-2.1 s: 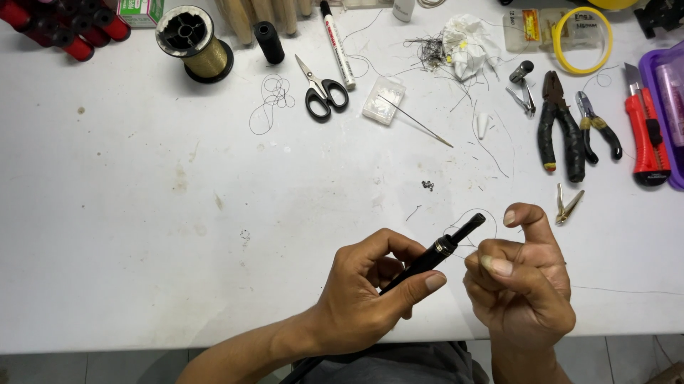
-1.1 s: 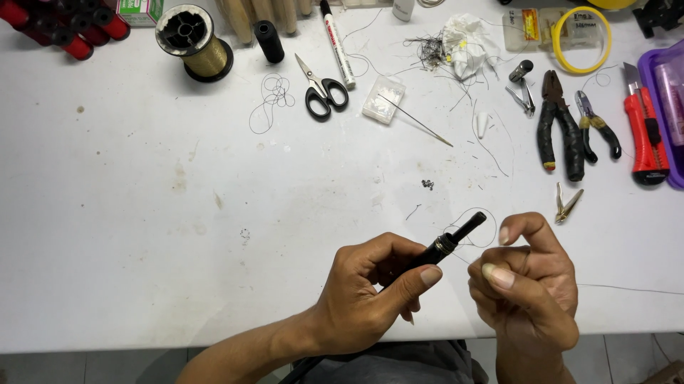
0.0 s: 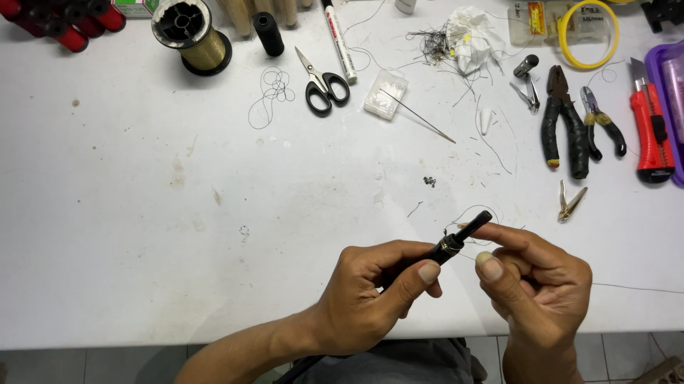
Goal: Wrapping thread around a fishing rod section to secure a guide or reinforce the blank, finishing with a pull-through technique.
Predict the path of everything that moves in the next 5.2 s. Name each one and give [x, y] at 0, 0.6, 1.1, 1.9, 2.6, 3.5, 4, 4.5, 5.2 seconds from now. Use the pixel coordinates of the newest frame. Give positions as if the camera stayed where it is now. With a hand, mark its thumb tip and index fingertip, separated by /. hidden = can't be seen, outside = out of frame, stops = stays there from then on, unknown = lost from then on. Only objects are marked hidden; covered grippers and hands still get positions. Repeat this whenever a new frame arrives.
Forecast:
gold nail clipper: [568, 205] [568, 205] [568, 205] [568, 205] [568, 205] [568, 205] [570, 194] [540, 289] [504, 275]
thin black wrapping thread: [478, 259] [481, 259] [481, 259] [483, 261] [481, 255] [489, 266] [522, 286] [493, 269] hidden
left hand: [432, 270]/[447, 258] [431, 268]/[442, 266] [440, 274]/[444, 263] [447, 277]/[450, 257] [463, 279]/[464, 263] [475, 258]/[469, 265] [472, 256]/[466, 265] [471, 254]/[469, 263] [467, 253]/[470, 258]
right hand: [483, 258]/[475, 226] [490, 259]/[480, 225] [490, 258]/[481, 225] [490, 260]/[480, 230] [488, 259]/[477, 229] [517, 271]/[501, 266] [567, 195]/[574, 207] [546, 305]/[604, 256] [490, 300]/[542, 278]

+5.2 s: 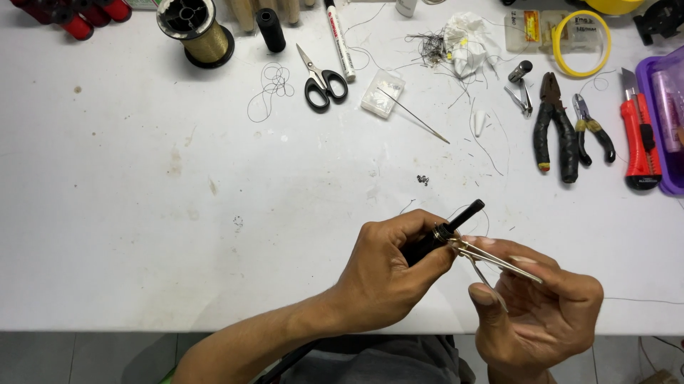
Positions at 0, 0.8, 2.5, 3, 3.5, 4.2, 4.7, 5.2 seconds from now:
black fishing rod section: [429, 243] [428, 245] [404, 229] stops
gold nail clipper: [489, 263] [483, 268] [540, 205] stops
thin black wrapping thread: hidden hidden [498, 251] [494, 252] [485, 256] [464, 249] stops
left hand: [456, 243]/[459, 249] [451, 246]/[458, 250] [434, 229]/[434, 238] [436, 228]/[433, 238] [438, 231]/[435, 240] [430, 249]/[401, 231] [420, 242]/[399, 240] [422, 249]/[404, 231]
right hand: [476, 290]/[527, 269] [472, 291]/[523, 273] outside/[671, 324] unknown

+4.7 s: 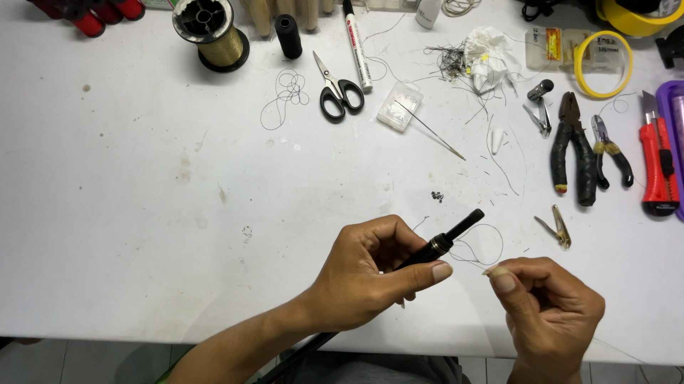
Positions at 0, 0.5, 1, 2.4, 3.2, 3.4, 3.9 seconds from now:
black fishing rod section: [427, 254] [429, 255] [430, 257] [437, 267] [439, 270] stops
left hand: [447, 271]/[422, 266] [449, 278]/[428, 256] [445, 276]/[426, 262] [441, 275]/[450, 279] [449, 286]/[437, 282] [449, 284]/[445, 284] [457, 293]/[440, 276]
right hand: [500, 271]/[496, 272] [499, 277]/[495, 279] [499, 282]/[497, 283] stops

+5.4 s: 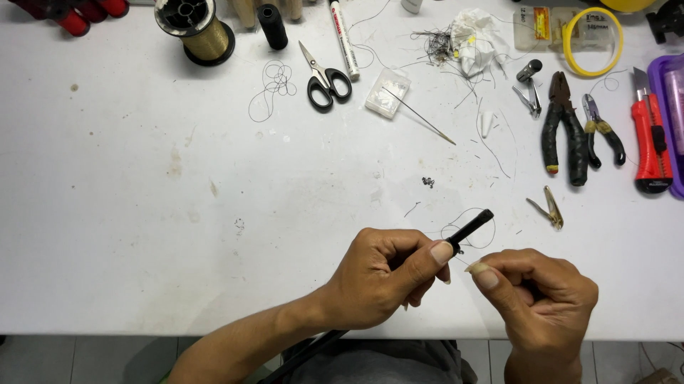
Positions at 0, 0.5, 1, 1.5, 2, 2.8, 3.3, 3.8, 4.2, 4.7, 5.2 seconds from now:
thin black wrapping thread: [468, 267] [467, 263] [463, 258] [463, 256] [474, 253] [465, 273] [461, 281] [468, 274] [467, 277] stops
left hand: [446, 250]/[445, 283] [441, 243]/[446, 283] [438, 242]/[442, 291] [438, 240]/[446, 291] [447, 255]/[446, 302] [453, 262]/[448, 290] [441, 248]/[452, 288] [457, 300]/[425, 274] [453, 289]/[430, 285] [450, 288]/[440, 290] [456, 298]/[440, 275]
right hand: [479, 268]/[479, 269] [477, 266]/[479, 267] [475, 261]/[472, 260] [474, 257]/[470, 255] [487, 246]/[474, 254] [479, 269]/[475, 272] [467, 282]/[471, 276] [483, 276]/[483, 273] [483, 278]/[482, 276] [483, 279]/[481, 277] [478, 283]/[477, 281]

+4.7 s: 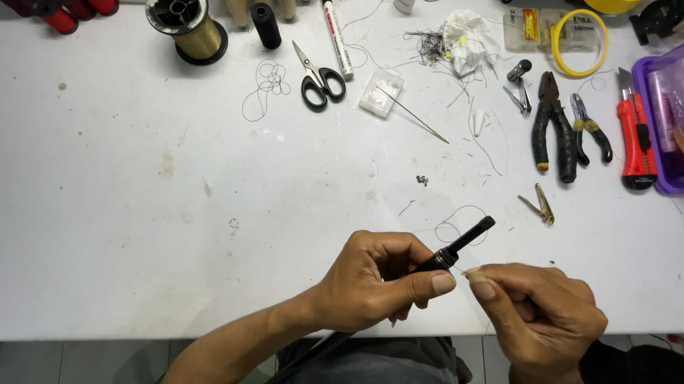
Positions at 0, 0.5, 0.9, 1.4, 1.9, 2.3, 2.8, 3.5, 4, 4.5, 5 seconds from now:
black fishing rod section: [432, 267] [431, 266] [433, 266] [432, 268] [430, 267] [427, 264] [425, 259] [427, 262] [425, 260] [424, 249] [425, 246]
left hand: [449, 282]/[438, 285] [454, 293]/[438, 270] [451, 289]/[423, 275] [450, 289]/[426, 282] [447, 285]/[422, 279] [444, 281]/[423, 280] [444, 278]/[417, 271] [443, 280]/[423, 276] [445, 278]/[429, 271] [448, 267]/[438, 252] [449, 262]/[443, 254]
right hand: [479, 274]/[478, 272] [475, 278]/[474, 276] [476, 275]/[476, 273] [478, 277]/[477, 275] [479, 278]/[478, 275] [485, 278]/[487, 276] [484, 290]/[489, 287] [481, 283]/[484, 279] [480, 287]/[484, 282] [476, 293]/[478, 285] [488, 277]/[489, 275]

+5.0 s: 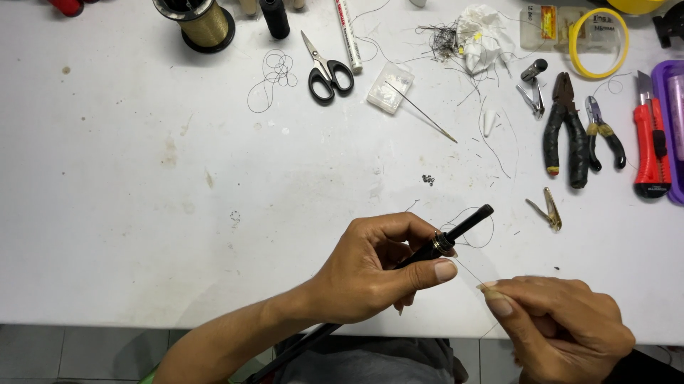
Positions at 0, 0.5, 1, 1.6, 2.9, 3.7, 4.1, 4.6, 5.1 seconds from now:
black fishing rod section: [429, 252] [429, 259] [429, 256] [430, 257] [426, 251] [418, 246] [418, 244] [420, 244] [416, 239]
long thin metal needle: [421, 112] [421, 112] [421, 112] [421, 112] [421, 112] [421, 108] [427, 107] [425, 107] [542, 218]
thin black wrapping thread: [479, 282] [474, 276] [478, 283] [477, 278] [448, 288] [448, 281] [443, 281] [440, 282] [439, 276]
left hand: [453, 269]/[447, 260] [464, 277]/[460, 269] [471, 280]/[461, 267] [471, 272]/[462, 271] [463, 260]/[461, 259] [455, 252]/[449, 255] [454, 249]/[448, 253] [455, 250]/[449, 254] [449, 247]/[446, 250]
right hand: [491, 285]/[493, 283] [487, 276]/[486, 274] [491, 284]/[495, 281] [490, 277]/[492, 276] [534, 205]/[499, 169] [425, 120]/[434, 123] [436, 109]/[440, 113] [435, 109]/[440, 114] [572, 239]/[581, 235]

